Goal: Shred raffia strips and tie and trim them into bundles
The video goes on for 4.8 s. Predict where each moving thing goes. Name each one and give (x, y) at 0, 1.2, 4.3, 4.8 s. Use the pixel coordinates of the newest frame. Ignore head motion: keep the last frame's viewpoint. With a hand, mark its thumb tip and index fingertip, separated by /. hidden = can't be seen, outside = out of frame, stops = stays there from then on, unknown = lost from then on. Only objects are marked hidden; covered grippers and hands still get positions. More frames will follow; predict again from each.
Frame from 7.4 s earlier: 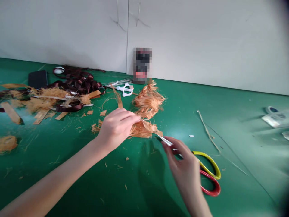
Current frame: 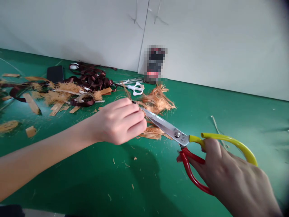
large scissors with red and yellow handles: (192, 145) (182, 149) (205, 172) (199, 168)
large shredded orange raffia bundle: (154, 104) (151, 104) (151, 110) (150, 110)
left hand: (143, 120)/(139, 125) (135, 129)/(137, 130) (148, 142)/(147, 132) (146, 148)/(147, 134)
right hand: (192, 152)/(204, 150) (182, 151)/(193, 155) (214, 179)/(207, 187) (199, 180)/(206, 184)

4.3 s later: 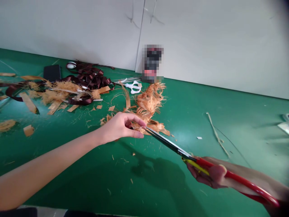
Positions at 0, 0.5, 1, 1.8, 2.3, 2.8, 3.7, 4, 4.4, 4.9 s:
large scissors with red and yellow handles: (199, 163) (193, 159) (191, 158) hidden hidden (207, 152) (222, 162) stops
large shredded orange raffia bundle: (148, 106) (147, 106) (146, 107) (146, 106) (146, 107) (145, 107) (159, 110) (158, 109) (158, 111) (161, 113)
left hand: (145, 137)/(144, 128) (144, 142)/(144, 130) (141, 145)/(144, 133) (137, 145)/(145, 133) (136, 140)/(142, 126) (135, 123)/(142, 118) (151, 126)/(163, 123) (149, 125)/(164, 126) (148, 125)/(165, 131) (147, 127)/(153, 126)
right hand: (207, 168)/(201, 178) (193, 170)/(200, 174) (191, 164)/(202, 173) unknown

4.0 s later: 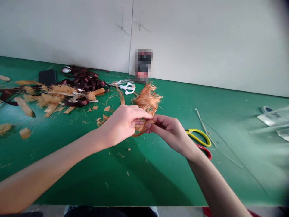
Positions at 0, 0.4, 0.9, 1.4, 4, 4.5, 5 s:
large scissors with red and yellow handles: (197, 142) (197, 142) (197, 142) (188, 137) hidden (188, 138) (187, 140)
large shredded orange raffia bundle: (147, 104) (147, 106) (150, 108) (151, 109) (144, 108) (145, 102) (147, 101)
left hand: (140, 119)/(153, 119) (139, 118)/(154, 123) (139, 121)/(145, 120) (146, 132)/(147, 132) (136, 133)/(143, 120) (137, 108)/(140, 99) (148, 95)/(156, 84)
right hand: (147, 125)/(147, 129) (148, 129)/(147, 133) (160, 138)/(156, 142) (197, 144)/(197, 140) unknown

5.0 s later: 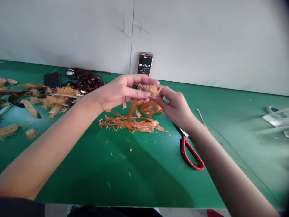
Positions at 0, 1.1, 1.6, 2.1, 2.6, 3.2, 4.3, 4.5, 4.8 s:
large shredded orange raffia bundle: (148, 101) (174, 108) (174, 108) (176, 99) (172, 108) (173, 109) (166, 100) (162, 97) (159, 96)
short white strip: hidden hidden (122, 97) (122, 97) (122, 102) (96, 77) stops
left hand: (149, 96)/(157, 85) (126, 104)/(126, 108) (155, 116)/(149, 121) (134, 111)/(140, 109) (125, 102)/(123, 102) (94, 84)/(97, 81) (142, 134)/(141, 127) (141, 120)/(136, 122) (145, 92)/(140, 79)
right hand: (152, 97)/(149, 95) (184, 106)/(182, 106) (183, 106)/(182, 107) (190, 88)/(187, 90) (149, 100)/(146, 95) (152, 101)/(149, 99) (167, 83)/(163, 86) (168, 86)/(162, 82) (170, 82)/(161, 75)

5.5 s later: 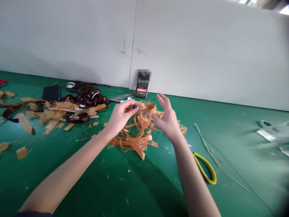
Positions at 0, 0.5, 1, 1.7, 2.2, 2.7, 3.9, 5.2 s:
large scissors with red and yellow handles: (201, 164) (201, 164) (201, 164) (201, 164) (201, 164) (201, 164) (188, 159) hidden
left hand: (140, 109)/(142, 106) (145, 113)/(144, 111) (140, 111)/(145, 107) (137, 107)/(140, 106) (138, 106)/(140, 107) (138, 109)/(141, 108) (142, 114)/(138, 113) (134, 110)/(135, 104)
right hand: (156, 113)/(157, 94) (144, 108)/(142, 109) (143, 108)/(142, 110) (143, 110)/(142, 110) (144, 110)/(143, 111) (142, 109)/(140, 112) (192, 163)/(197, 161) unknown

